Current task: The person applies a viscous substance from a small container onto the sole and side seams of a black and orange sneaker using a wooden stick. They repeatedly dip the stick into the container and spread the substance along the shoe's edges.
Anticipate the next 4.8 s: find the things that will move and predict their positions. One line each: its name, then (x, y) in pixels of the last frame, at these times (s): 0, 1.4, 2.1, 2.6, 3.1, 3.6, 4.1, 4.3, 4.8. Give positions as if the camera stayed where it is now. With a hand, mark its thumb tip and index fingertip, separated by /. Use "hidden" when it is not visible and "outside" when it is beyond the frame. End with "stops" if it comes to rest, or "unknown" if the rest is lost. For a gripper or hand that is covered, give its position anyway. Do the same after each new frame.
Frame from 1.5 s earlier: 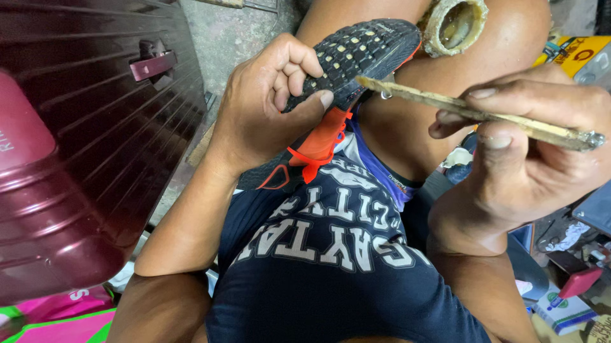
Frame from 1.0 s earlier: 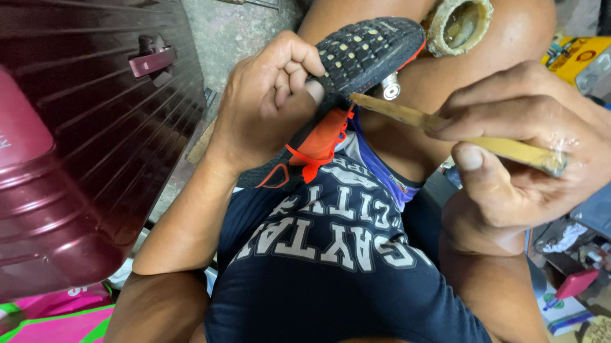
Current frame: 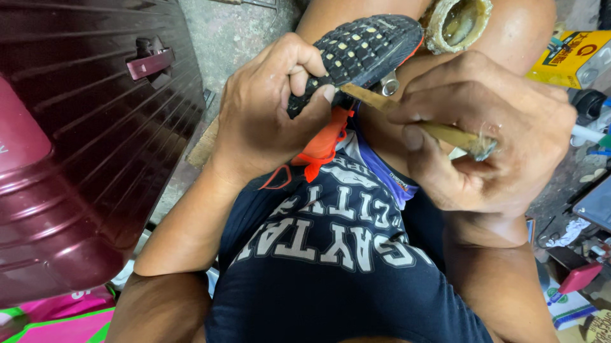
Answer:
black and orange sneaker with metal clip: (329, 100) (335, 104) (333, 100) (336, 94) (330, 99) (333, 99) (341, 101) (341, 95) (337, 95)
flat wooden stick: (416, 118) (498, 143) (425, 109) (414, 103) (435, 105) (416, 121) (596, 51) (527, 12) (489, 12)
left hand: (328, 90)/(314, 78) (316, 93)/(313, 71) (321, 94)/(316, 71) (307, 68)/(314, 74) (300, 65)/(315, 72) (300, 69)/(318, 75) (321, 98)/(317, 73) (319, 92)/(314, 66) (314, 86)/(311, 68)
right hand: (419, 132)/(423, 119) (513, 122)/(517, 114) (409, 112)/(417, 97) (417, 102)/(414, 101) (413, 103)/(421, 102) (411, 122)/(415, 116) (586, 57)/(579, 63) (524, 27)/(530, 34) (523, 2)/(513, 10)

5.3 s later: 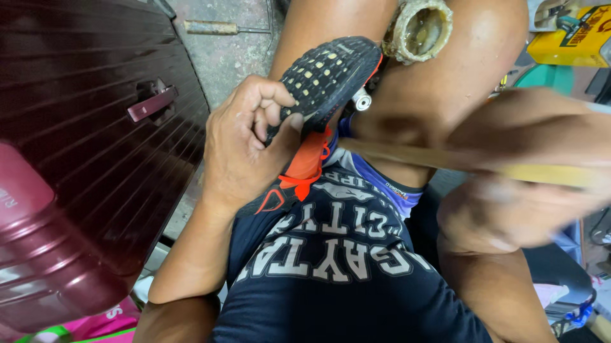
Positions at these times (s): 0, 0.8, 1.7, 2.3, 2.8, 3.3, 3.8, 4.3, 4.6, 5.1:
black and orange sneaker with metal clip: (307, 124) (309, 120) (307, 120) (309, 121) (301, 122) (292, 125) (290, 123) (302, 125) (316, 129) (325, 130)
flat wooden stick: (463, 162) (373, 134) (433, 122) (379, 106) (382, 115) (398, 115) (485, 86) (452, 96) (429, 104) (421, 116)
left hand: (296, 118)/(286, 101) (301, 116)/(288, 100) (299, 113)/(286, 99) (301, 114)/(287, 99) (263, 100)/(284, 107) (251, 101)/(277, 103) (300, 148)/(253, 58) (315, 183)/(265, 42) (325, 189)/(293, 38) (330, 188)/(302, 42)
right hand: (475, 144)/(474, 138) (377, 131)/(378, 124) (456, 126)/(450, 106) (376, 90)/(384, 97) (379, 97)/(389, 106) (412, 102)/(415, 93) (585, 114)/(533, 87) (571, 112)/(594, 67) (384, 118)/(384, 80) (383, 114)/(394, 85)

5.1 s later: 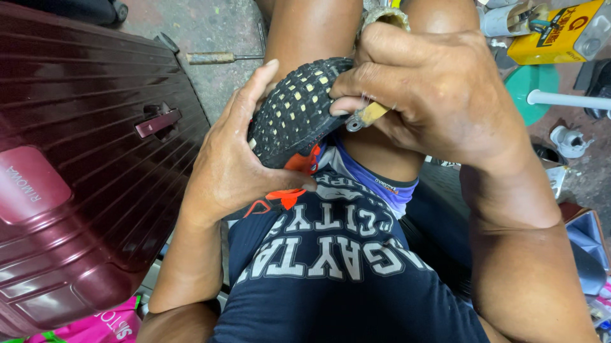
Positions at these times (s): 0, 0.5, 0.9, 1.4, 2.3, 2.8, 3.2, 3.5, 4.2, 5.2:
black and orange sneaker with metal clip: (296, 133) (276, 71) outside outside outside outside outside (328, 15) (333, 14) (331, 20)
flat wooden stick: (374, 110) (396, 110) hidden hidden hidden hidden (534, 58) (522, 29) outside outside
left hand: (312, 188)/(268, 60) (306, 116)/outside (306, 31)/outside (225, 5)/outside (278, 28)/outside (282, 34)/outside (279, 60)/(261, 3) (284, 82)/(261, 29) (290, 86)/(265, 30) (283, 89)/(265, 31)
right hand: (343, 112)/(345, 85) (343, 136)/(356, 70) (326, 116)/(320, 25) (360, 54)/outside (339, 64)/outside (348, 86)/outside outside/(529, 52) (514, 27)/(508, 7) outside outside

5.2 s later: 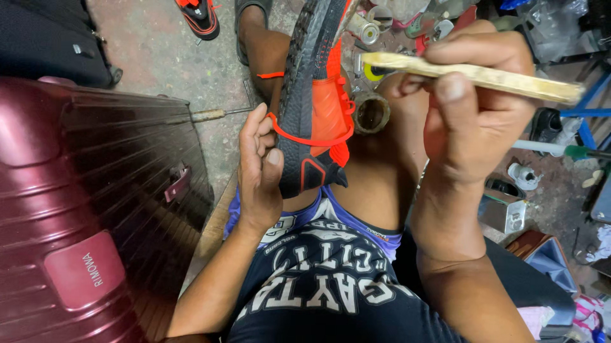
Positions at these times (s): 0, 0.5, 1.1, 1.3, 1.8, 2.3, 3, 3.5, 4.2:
black and orange sneaker with metal clip: (313, 100) (312, 97) (307, 106) (301, 105) (286, 109) (294, 118) (303, 118) (313, 126) (316, 125)
flat wooden stick: (473, 76) (403, 75) (529, 45) (527, 76) (392, 113) (383, 118) (400, 107) (444, 100) (428, 79)
left hand: (275, 154)/(260, 107) (277, 156)/(261, 109) (255, 153)/(278, 117) (248, 154)/(275, 122) (234, 155)/(269, 129) (238, 165)/(270, 131) (243, 169)/(263, 133) (260, 172)/(273, 136) (262, 175)/(275, 137)
right hand: (449, 72)/(445, 60) (373, 71)/(372, 62) (526, 55)/(535, 46) (521, 70)/(528, 65) (387, 117)/(391, 105) (371, 119)/(366, 103) (395, 111)/(395, 106) (440, 104)/(445, 90) (411, 71)/(420, 65)

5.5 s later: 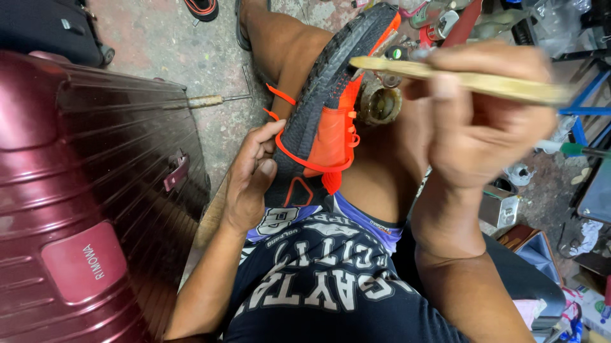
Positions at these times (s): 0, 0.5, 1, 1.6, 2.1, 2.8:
black and orange sneaker with metal clip: (325, 110) (297, 62) (331, 45) (331, 38) (283, 21) (218, 10)
flat wooden stick: (458, 80) (388, 123) (413, 92) (427, 43) hidden hidden
left hand: (273, 163)/(282, 123) (264, 117)/(248, 74) (284, 77)/(258, 19) (300, 90)/(260, 7) (323, 102)/(185, 5) (254, 75)/outside
right hand: (453, 70)/(460, 63) (354, 125)/(367, 105) (361, 91)/(374, 70) (370, 42)/(375, 26) outside/(346, 16) outside/(305, 27)

